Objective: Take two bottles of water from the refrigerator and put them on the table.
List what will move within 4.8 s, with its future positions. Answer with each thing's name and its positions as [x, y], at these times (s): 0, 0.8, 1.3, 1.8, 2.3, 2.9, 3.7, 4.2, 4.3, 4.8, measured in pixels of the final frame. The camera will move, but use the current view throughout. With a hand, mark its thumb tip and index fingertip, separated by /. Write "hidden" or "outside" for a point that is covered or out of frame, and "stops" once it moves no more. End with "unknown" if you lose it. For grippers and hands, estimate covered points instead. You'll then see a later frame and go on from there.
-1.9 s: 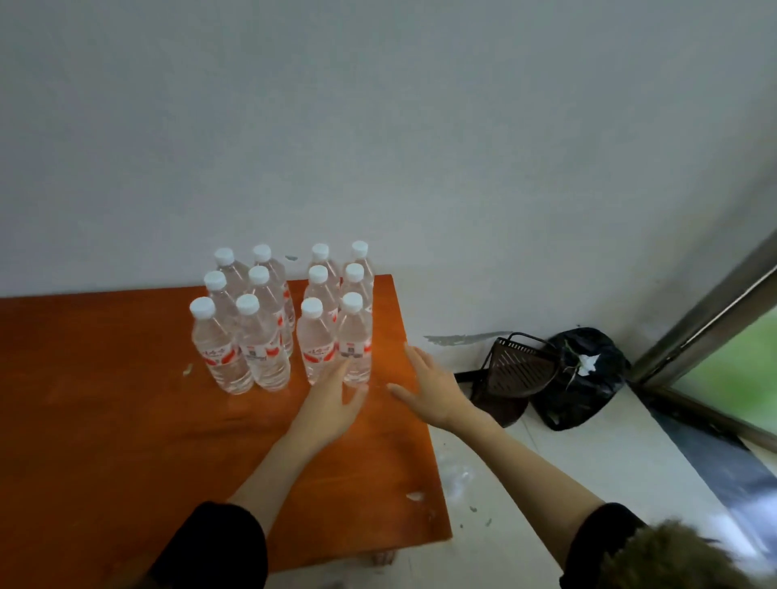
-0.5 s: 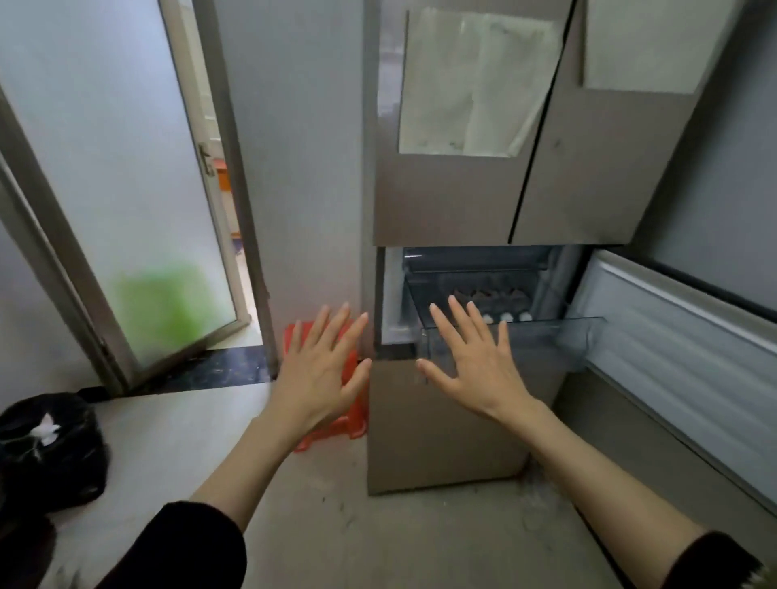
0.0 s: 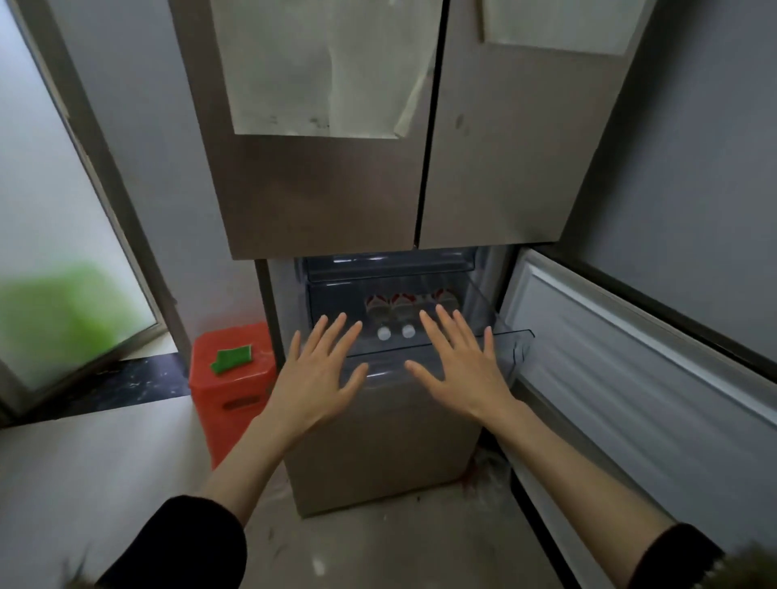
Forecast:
clear water bottle with white cap and red label: [380, 313] [380, 313] [379, 316] [378, 314] [375, 310] [391, 328] [387, 331] [378, 300] [369, 288] [169, 406]
clear water bottle with white cap and red label: [406, 311] [406, 311] [404, 311] [407, 309] [421, 299] [425, 317] [416, 315] [421, 282] [417, 267] [258, 344]
left hand: [370, 362]/[358, 315] [386, 320]/[377, 311] [395, 330]/[390, 333] [392, 331]/[386, 338] [373, 292]/[358, 297] [398, 291]/[381, 289] [400, 322]/[380, 300] [398, 290]/[374, 261] [391, 276]/[363, 249] [178, 360]/[112, 353]
right hand: [406, 360]/[422, 307] [415, 319]/[421, 328] [400, 324]/[409, 334] [407, 329]/[414, 334] [425, 299]/[437, 292] [417, 291]/[426, 290] [413, 315]/[413, 291] [414, 286]/[417, 253] [410, 267]/[410, 234] [231, 329]/[221, 294]

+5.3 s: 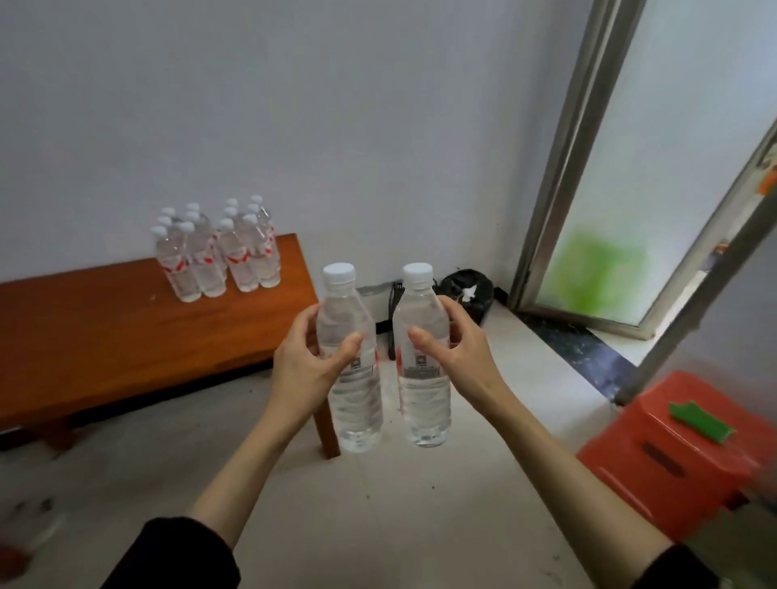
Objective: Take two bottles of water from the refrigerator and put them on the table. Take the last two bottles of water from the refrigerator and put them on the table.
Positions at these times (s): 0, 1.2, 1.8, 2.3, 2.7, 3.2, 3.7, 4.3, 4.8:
clear water bottle with white cap and red label: [350, 361] [179, 299] [179, 289] [182, 289] [176, 286] [176, 286] hidden hidden hidden
clear water bottle with white cap and red label: [421, 357] [214, 274] [197, 271] [197, 270] [194, 273] [194, 273] hidden hidden hidden
left hand: [363, 335]/[338, 302] [170, 266]/[149, 254] [167, 262]/[151, 250] [169, 266]/[153, 253] [177, 271]/[170, 256] [305, 273]/[318, 243] [567, 370]/[605, 328] outside outside
right hand: [404, 330]/[421, 301] [198, 266]/[206, 245] [181, 265]/[195, 248] [180, 265]/[200, 248] [201, 265]/[220, 247] [324, 285]/[358, 252] [609, 420]/[707, 394] outside outside

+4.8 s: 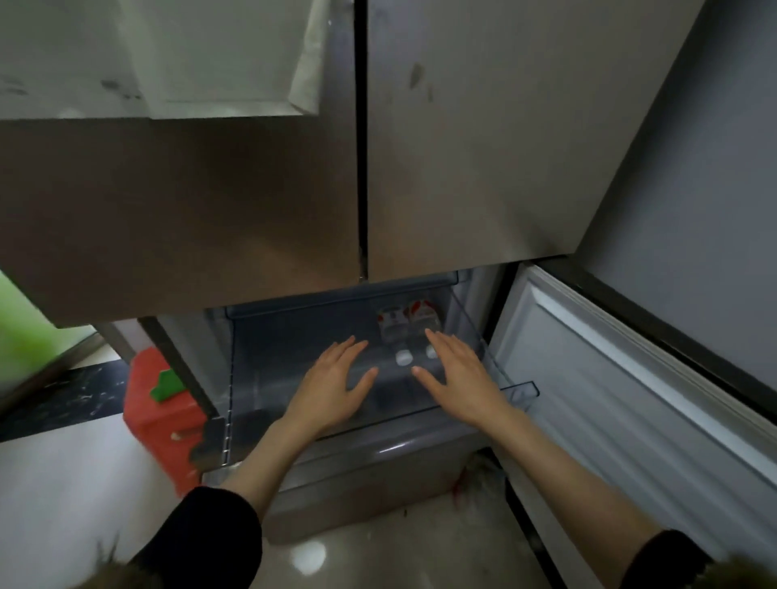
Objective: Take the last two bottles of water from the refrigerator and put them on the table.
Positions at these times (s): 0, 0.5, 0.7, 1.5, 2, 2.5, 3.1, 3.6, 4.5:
clear water bottle with white cap and red label: [395, 330] [398, 328] [398, 332] [385, 329] [365, 356] [347, 368] [341, 369] [324, 361] outside
clear water bottle with white cap and red label: [425, 323] [427, 323] [427, 326] [425, 322] [420, 345] [402, 362] [385, 363] [387, 358] outside
left hand: [376, 369]/[365, 337] [407, 361]/[395, 359] [413, 352]/[402, 358] [397, 347]/[387, 346] [354, 327]/[331, 322] [349, 337]/[336, 330] [362, 377]/[337, 340] [347, 373]/[319, 325] outside
right hand: [411, 367]/[426, 326] [431, 356]/[430, 355] [435, 345]/[439, 350] [424, 342]/[436, 334] [411, 326]/[426, 315] [393, 340]/[397, 322] [375, 376]/[382, 338] [376, 375]/[385, 328] outside/[75, 587]

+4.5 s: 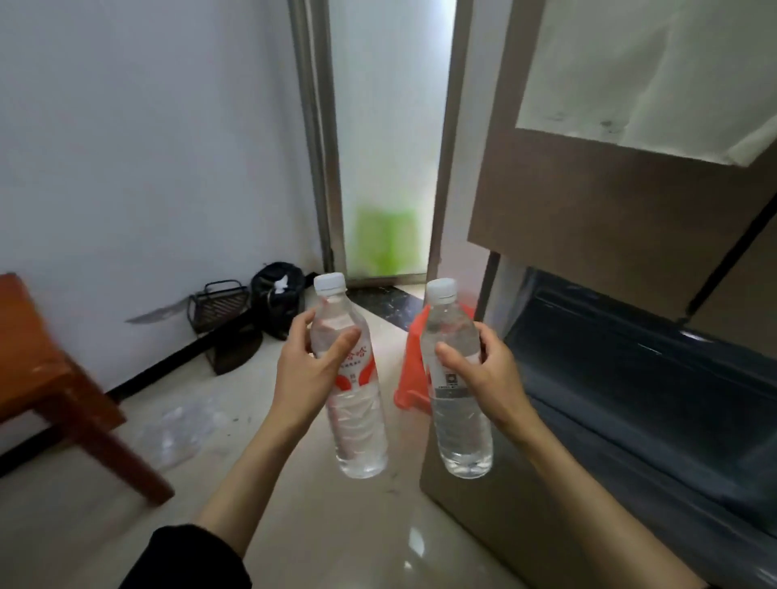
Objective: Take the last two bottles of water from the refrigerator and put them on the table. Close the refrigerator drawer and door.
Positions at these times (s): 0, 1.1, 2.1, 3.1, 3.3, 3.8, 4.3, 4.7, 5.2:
clear water bottle with white cap and red label: [348, 378] outside outside outside outside outside outside hidden hidden
clear water bottle with white cap and red label: [455, 380] outside outside outside outside outside outside hidden hidden
left hand: [354, 329]/[336, 308] outside outside outside outside outside outside [115, 330]/[158, 273] [395, 453]/[427, 388]
right hand: [436, 344]/[447, 326] outside outside outside outside outside outside/[48, 220] [165, 361]/[195, 297] [429, 500]/[503, 451]

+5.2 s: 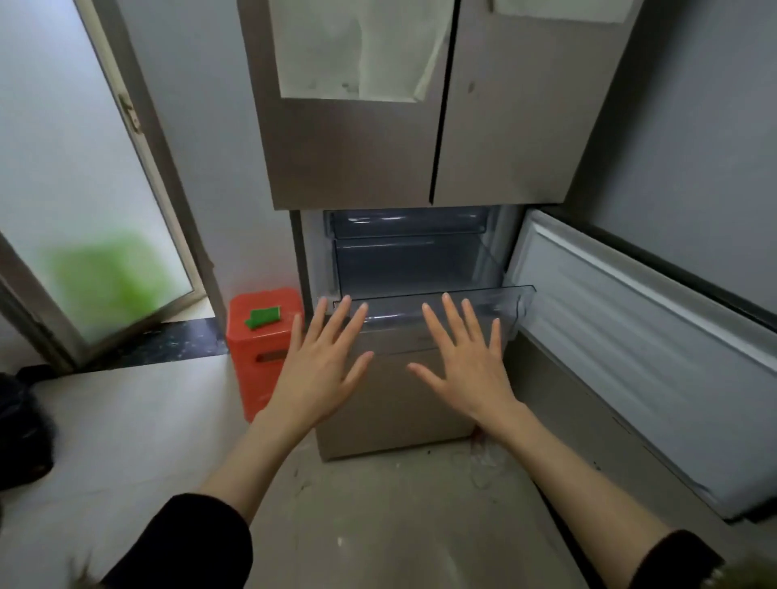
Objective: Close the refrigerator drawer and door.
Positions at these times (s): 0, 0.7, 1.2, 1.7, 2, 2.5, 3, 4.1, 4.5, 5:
clear plastic refrigerator drawer: [419, 298] [419, 298] [427, 287] [425, 279] [417, 271] [414, 267] [414, 266] [405, 261] stops
left hand: [375, 347]/[363, 297] [427, 317]/[424, 288] [430, 326]/[419, 290] [425, 316]/[415, 281] [413, 293]/[406, 262] [402, 289]/[399, 256] [397, 290]/[389, 259] [418, 277]/[408, 249] [471, 286]/[458, 253] [614, 357]/[597, 313]
right hand: [408, 360]/[427, 298] [459, 315]/[466, 280] [465, 325]/[468, 286] [463, 316]/[463, 277] [449, 292]/[450, 257] [445, 289]/[450, 254] [441, 283]/[449, 253] [447, 270]/[453, 240] [500, 280]/[509, 244] [672, 346]/[684, 309]

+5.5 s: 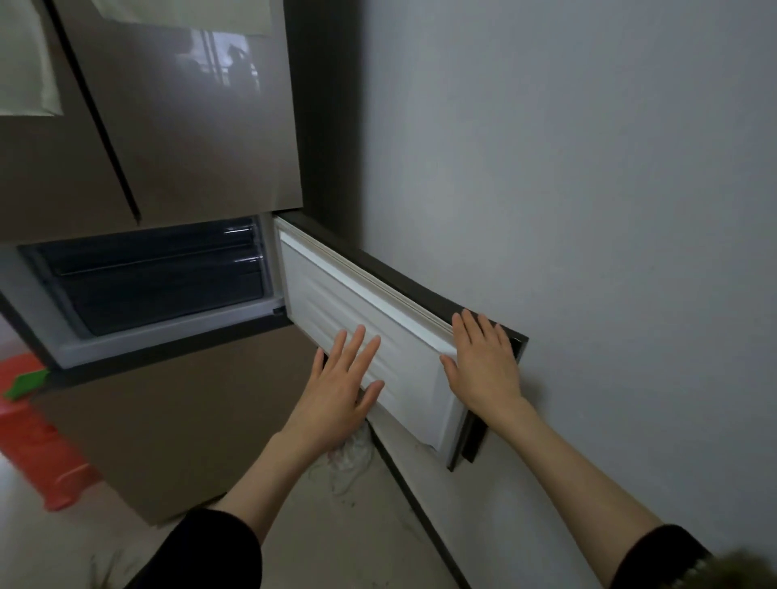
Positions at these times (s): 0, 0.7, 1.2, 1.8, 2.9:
brown refrigerator door with white lining: [382, 334] [283, 386] [119, 388] [120, 319] [111, 276]
left hand: [382, 378]/[378, 329] [277, 417]/[286, 372] [54, 448]/[32, 386] outside outside
right hand: [440, 348]/[457, 307] [329, 390]/[301, 363] [86, 403]/[86, 363] [10, 322]/[9, 288] [59, 279]/[2, 228]

